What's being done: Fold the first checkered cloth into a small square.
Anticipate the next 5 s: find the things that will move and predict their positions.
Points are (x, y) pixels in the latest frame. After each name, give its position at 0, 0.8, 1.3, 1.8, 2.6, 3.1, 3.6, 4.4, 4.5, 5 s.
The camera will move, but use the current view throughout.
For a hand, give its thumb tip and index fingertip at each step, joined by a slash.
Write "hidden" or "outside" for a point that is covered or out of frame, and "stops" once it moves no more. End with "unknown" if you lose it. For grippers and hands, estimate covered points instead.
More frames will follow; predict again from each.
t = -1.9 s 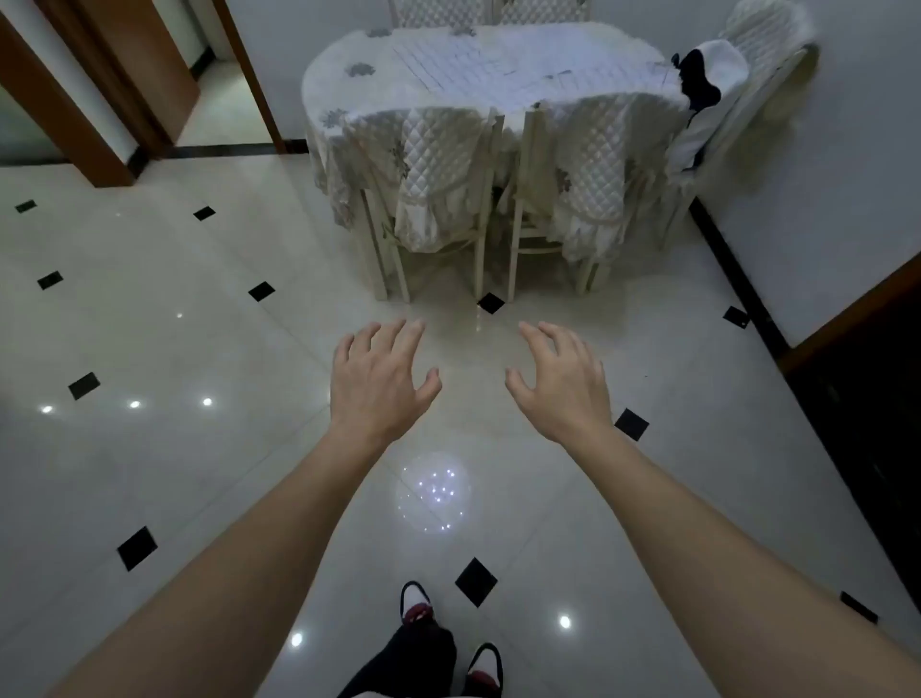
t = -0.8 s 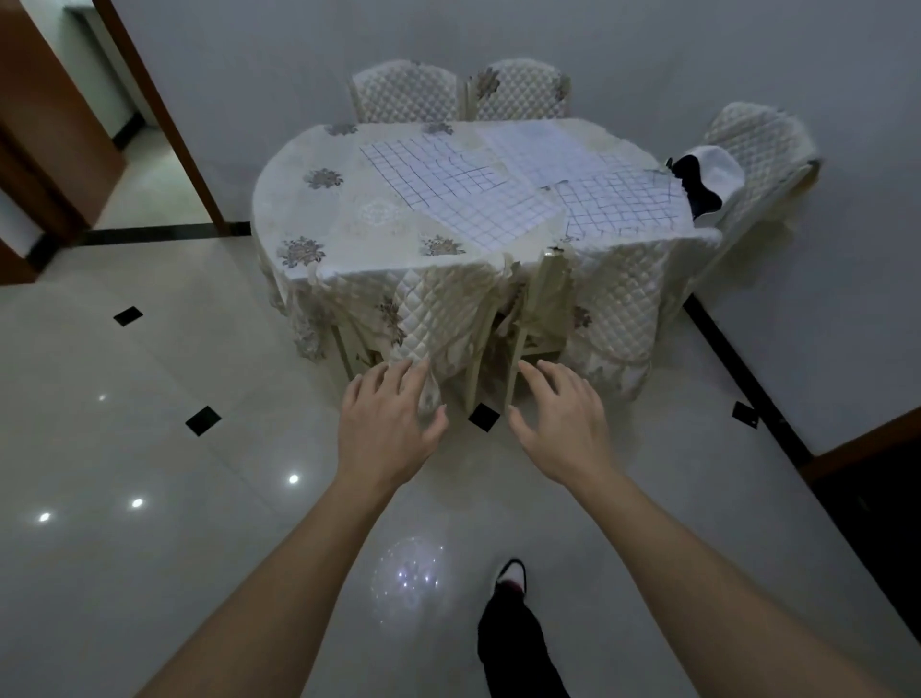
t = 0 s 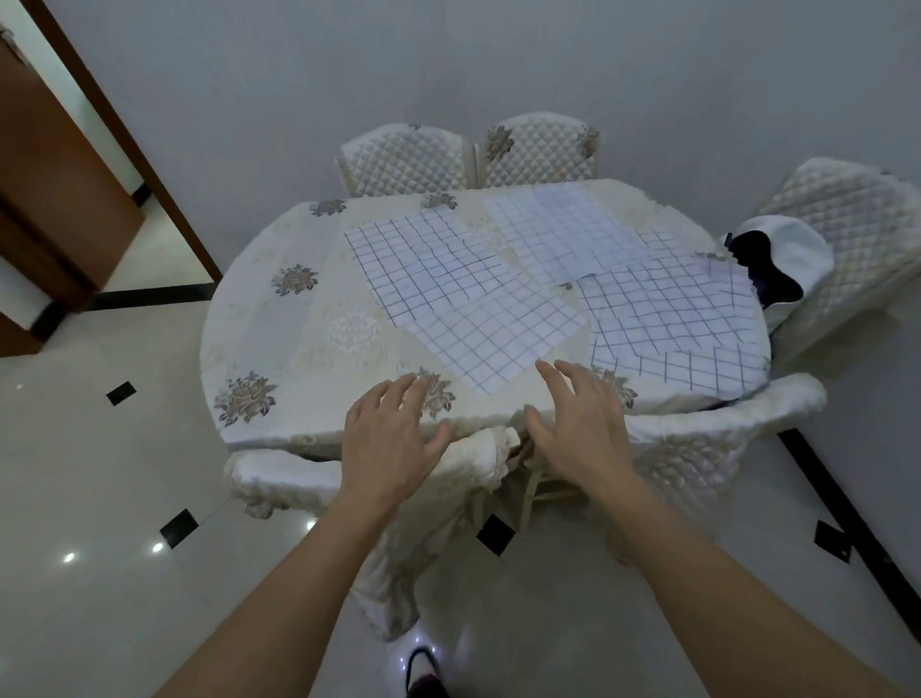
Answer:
white checkered cloth: (492, 331) (492, 331) (492, 331) (501, 329) (495, 328) (493, 338) (480, 349) (478, 366) stops
left hand: (441, 422)/(422, 385) (444, 303)/(428, 288) (527, 356)/(502, 340) (523, 372)/(503, 360) (520, 366)/(502, 360) (490, 383)/(495, 364) (451, 403)/(468, 396) (425, 323)/(423, 334) (422, 322)/(421, 329) (455, 369)/(441, 350)
right hand: (531, 407)/(545, 366) (507, 301)/(515, 286) (549, 335)/(538, 318) (538, 360)/(518, 348) (525, 349)/(518, 353) (550, 365)/(526, 351) (565, 378)/(542, 378) (520, 317)/(512, 312) (516, 310)/(511, 312) (507, 346)/(509, 327)

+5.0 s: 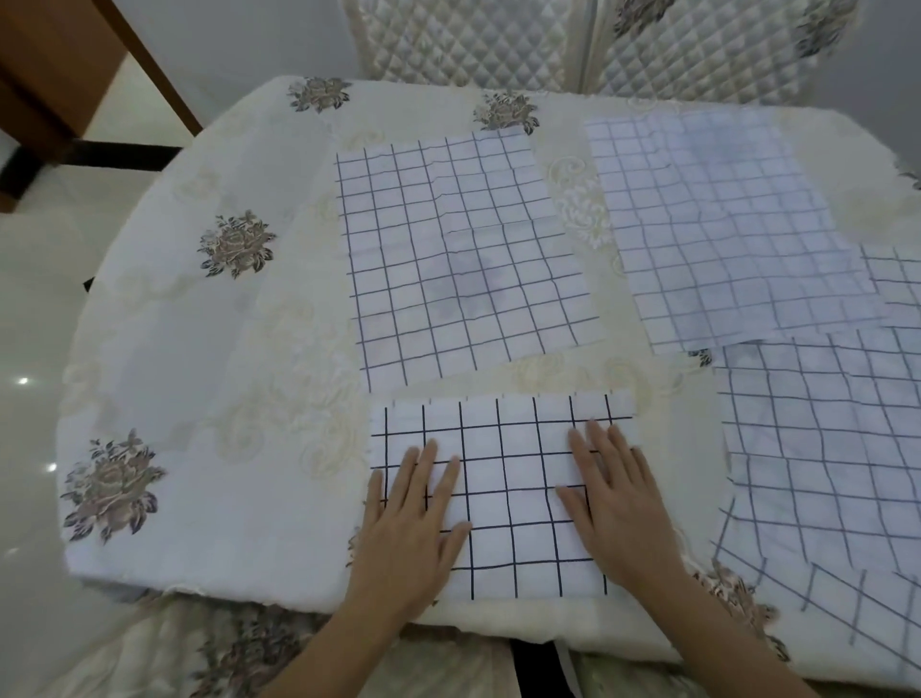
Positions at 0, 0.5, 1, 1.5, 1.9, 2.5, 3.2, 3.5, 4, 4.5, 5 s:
white checkered cloth: (504, 494) (506, 495) (506, 494) (507, 500) (503, 500) (507, 494) (520, 494) (518, 506) (518, 518) (534, 509) (586, 505)
left hand: (464, 523)/(448, 464) (469, 505)/(455, 442) (462, 553)/(454, 483) (482, 581)/(473, 508) (405, 540)/(378, 475) (450, 460)/(419, 402) (434, 461)/(412, 405) (530, 488)/(539, 436) (615, 482)/(658, 478) (608, 485)/(641, 479) (679, 442)/(685, 446)
right hand: (568, 488)/(581, 437) (533, 499)/(557, 441) (529, 515)/(552, 454) (478, 540)/(490, 480) (578, 517)/(610, 458) (565, 446)/(599, 394) (596, 454)/(624, 403) (623, 489)/(645, 443) (672, 545)/(691, 521) (633, 518)/(665, 525) (704, 489)/(726, 494)

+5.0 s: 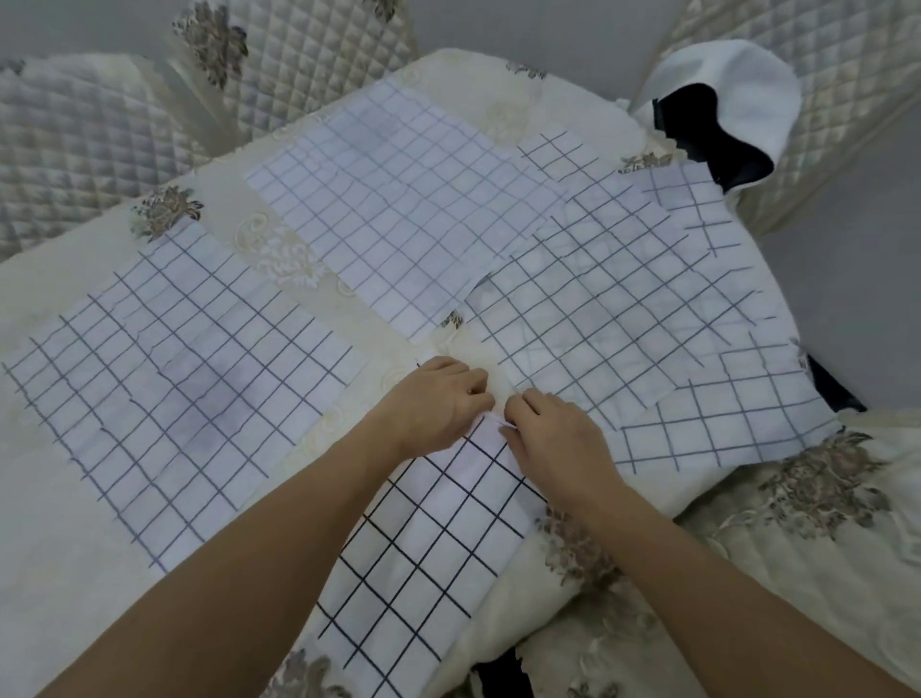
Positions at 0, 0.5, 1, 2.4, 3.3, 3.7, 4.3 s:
white checkered cloth: (417, 533) (377, 617) (369, 608) (372, 611) (373, 604) (369, 603) (358, 611)
left hand: (463, 413)/(471, 412) (352, 508)/(374, 508) (284, 666)/(309, 645) (363, 575)/(337, 509) (328, 588)/(275, 555) (308, 567)/(287, 545) (302, 519)/(296, 511)
right hand: (508, 435)/(520, 429) (454, 564)/(425, 524) outside/(360, 664) (383, 606)/(417, 529) (347, 510)/(332, 484) (338, 500)/(332, 480) (334, 494)/(341, 480)

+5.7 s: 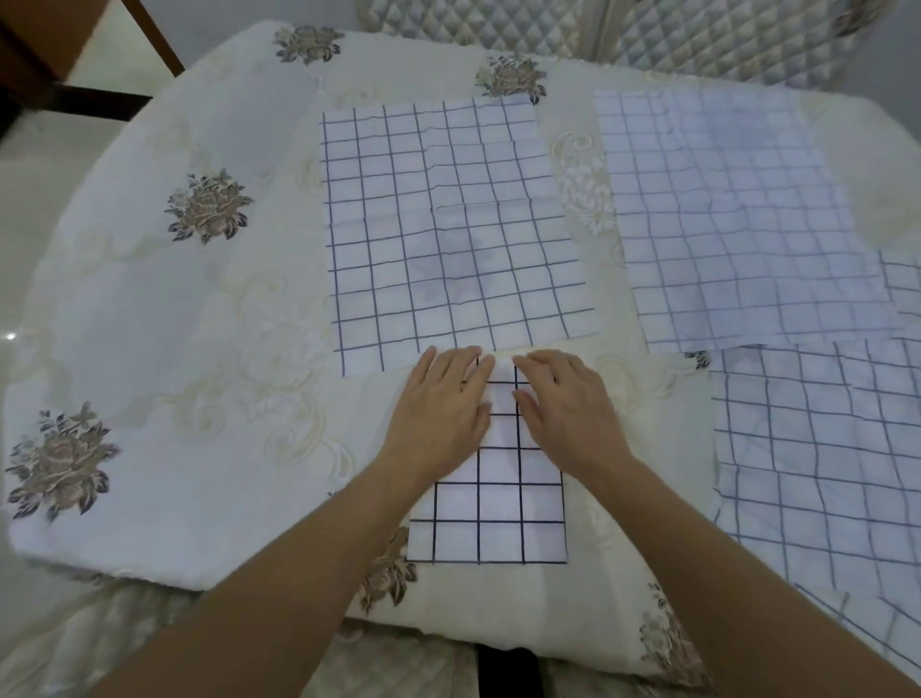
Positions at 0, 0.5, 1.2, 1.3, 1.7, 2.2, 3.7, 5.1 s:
white checkered cloth: (486, 461) (488, 457) (498, 433) (500, 442) (499, 469) (494, 474) (500, 475) (499, 463)
left hand: (484, 403)/(483, 361) (484, 382)/(481, 358) (498, 349)/(495, 347) (485, 376)/(496, 368) (464, 509)/(491, 493) (471, 495)/(483, 462) (474, 472)/(445, 406) (440, 450)/(416, 433)
right hand: (521, 392)/(524, 364) (509, 366)/(514, 353) (513, 343)/(514, 349) (519, 356)/(508, 362) (547, 514)/(529, 483) (535, 499)/(524, 471) (533, 476)/(575, 417) (580, 448)/(584, 440)

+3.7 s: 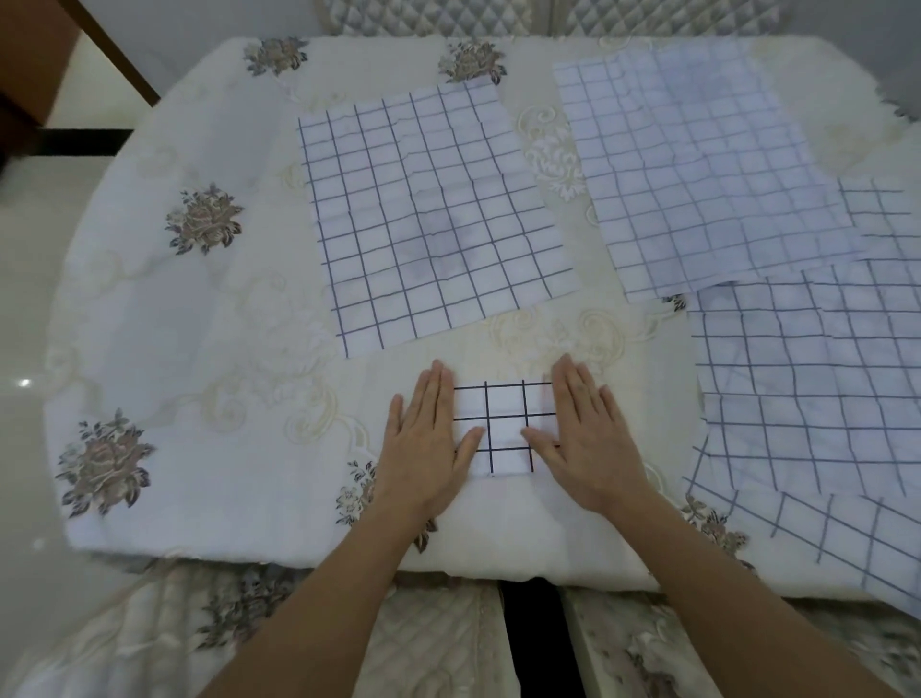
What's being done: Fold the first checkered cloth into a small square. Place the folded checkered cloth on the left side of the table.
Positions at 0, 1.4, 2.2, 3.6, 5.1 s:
white checkered cloth: (501, 427) (496, 412) (391, 579) outside outside
left hand: (476, 427)/(443, 372) (441, 405)/(419, 397) (278, 621)/(304, 639) outside outside
right hand: (531, 425)/(564, 368) (567, 388)/(570, 381) (467, 497)/(466, 528) outside outside

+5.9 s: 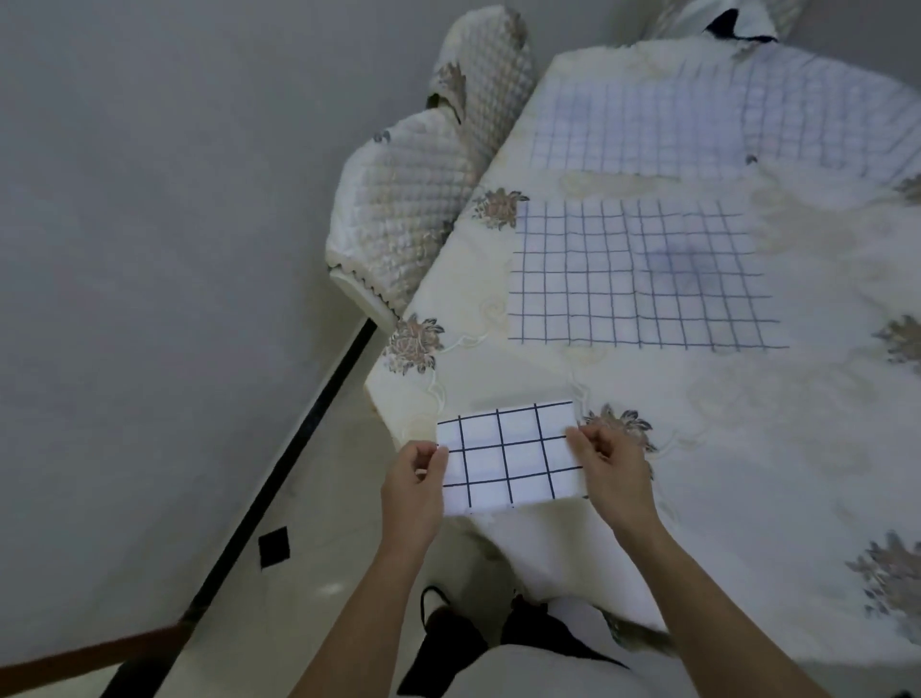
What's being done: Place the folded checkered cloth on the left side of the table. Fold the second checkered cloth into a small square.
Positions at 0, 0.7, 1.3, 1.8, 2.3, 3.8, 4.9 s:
white checkered cloth: (511, 458) (515, 422) (472, 400) (462, 398) (460, 393) (449, 380) (449, 380)
left hand: (443, 451)/(449, 459) (472, 448)/(470, 455) (445, 438)/(449, 448) (431, 433)/(437, 446) (417, 418)/(420, 446) (565, 399)/(568, 355) (153, 334)/(146, 305)
right hand: (571, 434)/(580, 461) (554, 377)/(551, 387) (489, 344)/(491, 352) (481, 348)/(486, 352) (500, 334)/(506, 340) (604, 416)/(632, 389) (215, 302)/(225, 273)

